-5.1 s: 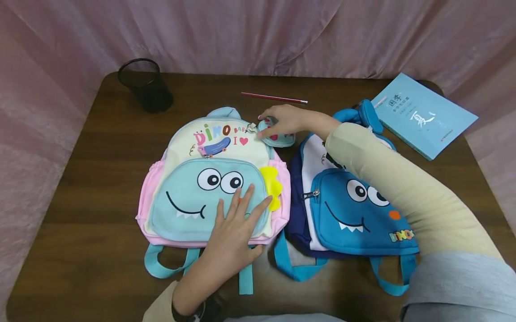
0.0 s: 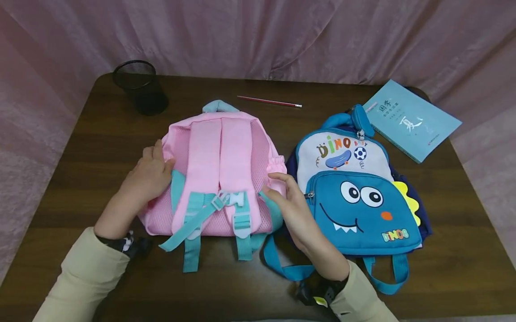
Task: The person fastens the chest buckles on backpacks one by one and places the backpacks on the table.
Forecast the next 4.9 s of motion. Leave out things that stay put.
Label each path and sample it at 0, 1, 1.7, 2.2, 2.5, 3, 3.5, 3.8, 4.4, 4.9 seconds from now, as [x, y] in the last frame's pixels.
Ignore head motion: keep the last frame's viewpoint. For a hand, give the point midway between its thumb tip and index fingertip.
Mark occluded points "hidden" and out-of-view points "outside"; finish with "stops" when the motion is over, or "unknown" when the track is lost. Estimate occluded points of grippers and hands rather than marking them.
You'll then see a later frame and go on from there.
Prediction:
left hand: [169, 152] [216, 207] [205, 197] [205, 196] [205, 197] [211, 197] [212, 191] [211, 187] [213, 181] [218, 187]
right hand: [264, 182] [234, 201] [215, 194] [219, 202] [231, 196] [234, 191] [231, 189] [230, 184] [228, 181] [228, 189]

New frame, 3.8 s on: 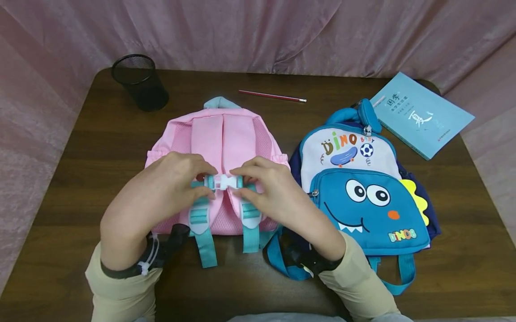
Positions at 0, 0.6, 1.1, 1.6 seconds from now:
left hand: [212, 187] [214, 181] [219, 187] [297, 203]
right hand: [231, 184] [229, 181] [229, 189] [305, 197]

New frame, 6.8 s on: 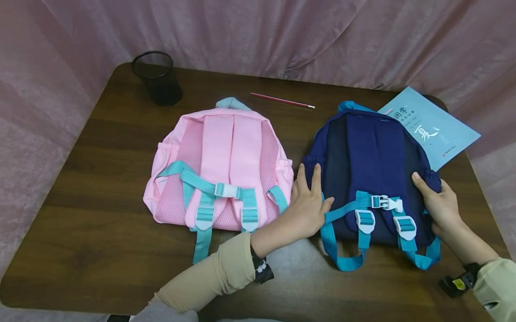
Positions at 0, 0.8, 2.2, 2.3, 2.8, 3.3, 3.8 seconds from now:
left hand: [323, 180] [332, 189] [389, 209] [382, 205] [372, 203] [372, 200] [371, 195]
right hand: [411, 181] [424, 180] [383, 214] [383, 211] [383, 208] [376, 204] [386, 198]

